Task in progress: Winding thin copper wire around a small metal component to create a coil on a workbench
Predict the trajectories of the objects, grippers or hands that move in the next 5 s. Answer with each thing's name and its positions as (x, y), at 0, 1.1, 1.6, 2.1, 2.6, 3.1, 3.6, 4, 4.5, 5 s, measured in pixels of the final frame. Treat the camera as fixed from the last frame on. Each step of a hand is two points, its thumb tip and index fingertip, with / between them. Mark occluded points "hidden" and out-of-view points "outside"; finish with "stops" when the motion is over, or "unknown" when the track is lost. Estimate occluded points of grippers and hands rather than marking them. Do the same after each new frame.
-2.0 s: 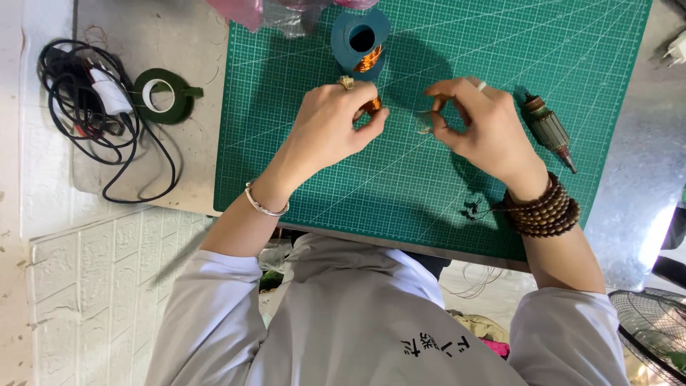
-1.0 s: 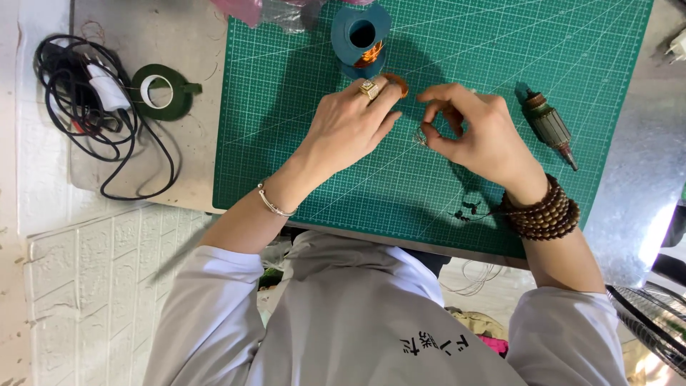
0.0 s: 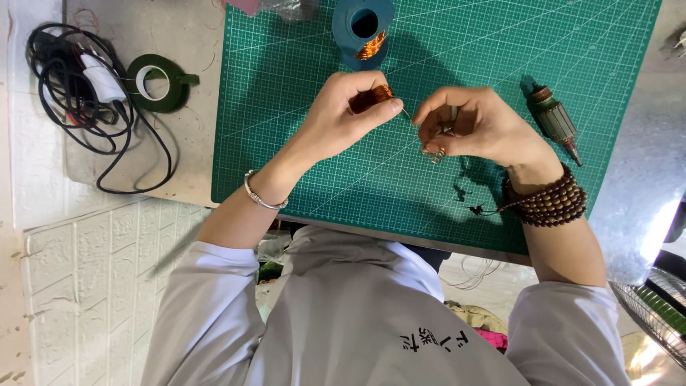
coil of thin copper wire: (383, 95) (402, 65) (400, 108) (396, 104) (401, 102) (403, 101) (407, 106) (408, 108) (404, 109) (400, 117)
left hand: (404, 106)/(374, 119) (405, 105)/(429, 55) (405, 117)/(396, 115) (408, 114)/(392, 116) (417, 111)/(405, 127) (414, 113)/(401, 125) (418, 118)/(405, 128) (419, 124)/(404, 131) (413, 127)/(397, 131) (419, 136)/(400, 137)
right hand: (427, 150)/(415, 125) (422, 138)/(413, 115) (426, 136)/(420, 119) (423, 147)/(417, 129) (434, 121)/(423, 104) (448, 119)/(453, 98) (439, 126)/(440, 117) (441, 128)/(440, 117) (462, 120)/(454, 92) (434, 142)/(454, 98)

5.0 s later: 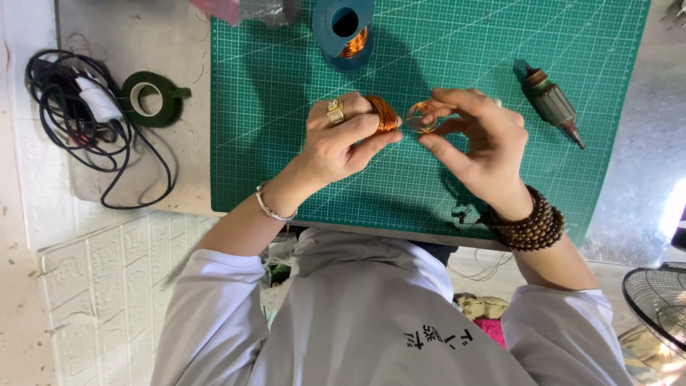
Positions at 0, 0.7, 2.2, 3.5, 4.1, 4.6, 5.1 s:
coil of thin copper wire: (383, 114) (392, 115) (406, 119) (394, 98) (391, 97) (389, 109) (396, 118)
left hand: (402, 131)/(384, 134) (403, 132)/(388, 137) (419, 136)/(406, 133) (405, 115)/(411, 104) (401, 109)/(403, 115) (401, 116)/(399, 125) (411, 130)/(403, 138)
right hand: (420, 136)/(436, 90) (412, 142)/(413, 120) (424, 150)/(416, 100) (435, 105)/(435, 98) (438, 115)/(433, 121) (428, 118)/(426, 98) (428, 122)/(434, 99)

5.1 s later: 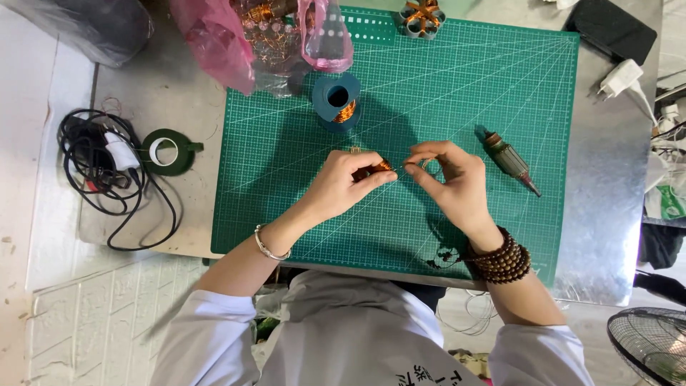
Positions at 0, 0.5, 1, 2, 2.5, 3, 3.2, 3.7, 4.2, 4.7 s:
coil of thin copper wire: (381, 167) (382, 170) (384, 169) (383, 166) (382, 160) (384, 162) (384, 162) (391, 172) (396, 188) (386, 144)
left hand: (393, 176)/(387, 183) (392, 179)/(389, 186) (381, 167)/(387, 183) (390, 171)/(391, 185) (387, 164)/(389, 181) (390, 167)/(390, 184) (390, 166)/(389, 184) (397, 177)/(395, 194) (400, 197)/(397, 209) (389, 168)/(401, 137)
right hand: (407, 171)/(410, 152) (403, 176)/(403, 159) (413, 165)/(415, 154) (403, 179)/(405, 155) (399, 183)/(396, 155) (400, 180)/(402, 149) (400, 181)/(402, 153) (407, 173)/(411, 155) (413, 167)/(426, 157) (403, 175)/(418, 160)

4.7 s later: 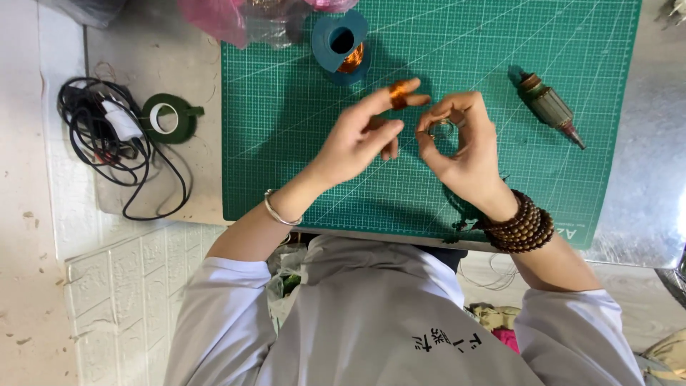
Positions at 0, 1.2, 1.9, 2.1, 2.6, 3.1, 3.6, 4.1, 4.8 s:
coil of thin copper wire: (399, 95) (397, 119) (398, 126) (398, 127) (399, 126) (386, 117) (370, 107) (369, 104) (386, 127)
left hand: (402, 124)/(417, 85) (408, 130)/(409, 132) (410, 137)/(408, 143) (410, 138)/(409, 144) (411, 138)/(408, 144) (398, 122)/(391, 137) (388, 113)/(376, 132) (372, 117)/(391, 114) (398, 138)/(380, 141)
right hand: (419, 132)/(436, 113) (420, 129)/(426, 124) (417, 131)/(422, 124) (418, 134)/(422, 123) (419, 131)/(419, 123) (428, 138)/(422, 121) (446, 123)/(440, 107) (430, 129)/(431, 114) (428, 131)/(431, 117)

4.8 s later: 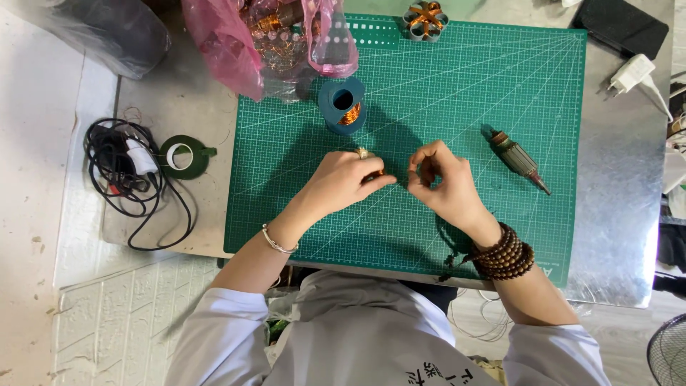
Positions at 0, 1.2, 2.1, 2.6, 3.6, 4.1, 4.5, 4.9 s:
coil of thin copper wire: (378, 172) (377, 163) (364, 154) (364, 155) (384, 177) (384, 178) stops
left hand: (389, 181)/(373, 183) (392, 169)/(376, 184) (380, 157)/(371, 173) (379, 160)/(370, 175) (404, 181)/(384, 196) stops
right hand: (414, 176)/(416, 164) (407, 173)/(411, 153) (410, 170)/(410, 158) (401, 181)/(402, 174) (402, 187)/(400, 179) (402, 189)/(402, 182) (405, 187)/(408, 186) (406, 184)/(410, 186)

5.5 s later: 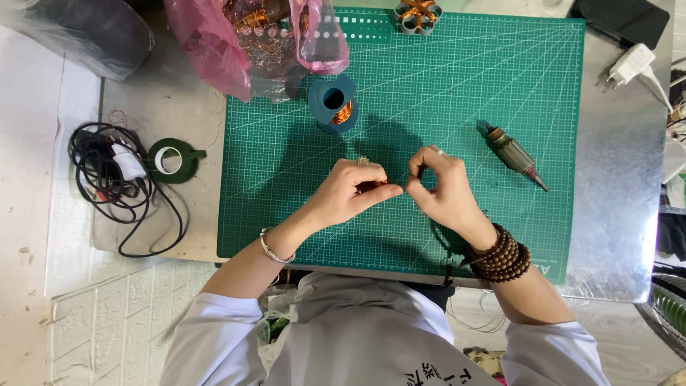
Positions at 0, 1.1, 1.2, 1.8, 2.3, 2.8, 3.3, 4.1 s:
coil of thin copper wire: (377, 183) (365, 174) (369, 176) (374, 180) (376, 179) (377, 179) (379, 181) (370, 171)
left hand: (399, 188)/(377, 200) (389, 176)/(370, 191) (392, 179)/(375, 194) (395, 184)/(375, 197) (395, 184)/(375, 197) (396, 184)/(376, 198) (396, 186)/(377, 199) (387, 175)/(366, 187)
right hand: (413, 178)/(414, 180) (410, 173)/(399, 157) (403, 182)/(385, 170) (395, 189)/(390, 183) (395, 188)/(394, 180) (394, 190)/(392, 184) (398, 192)/(394, 188) (402, 200)/(398, 200)

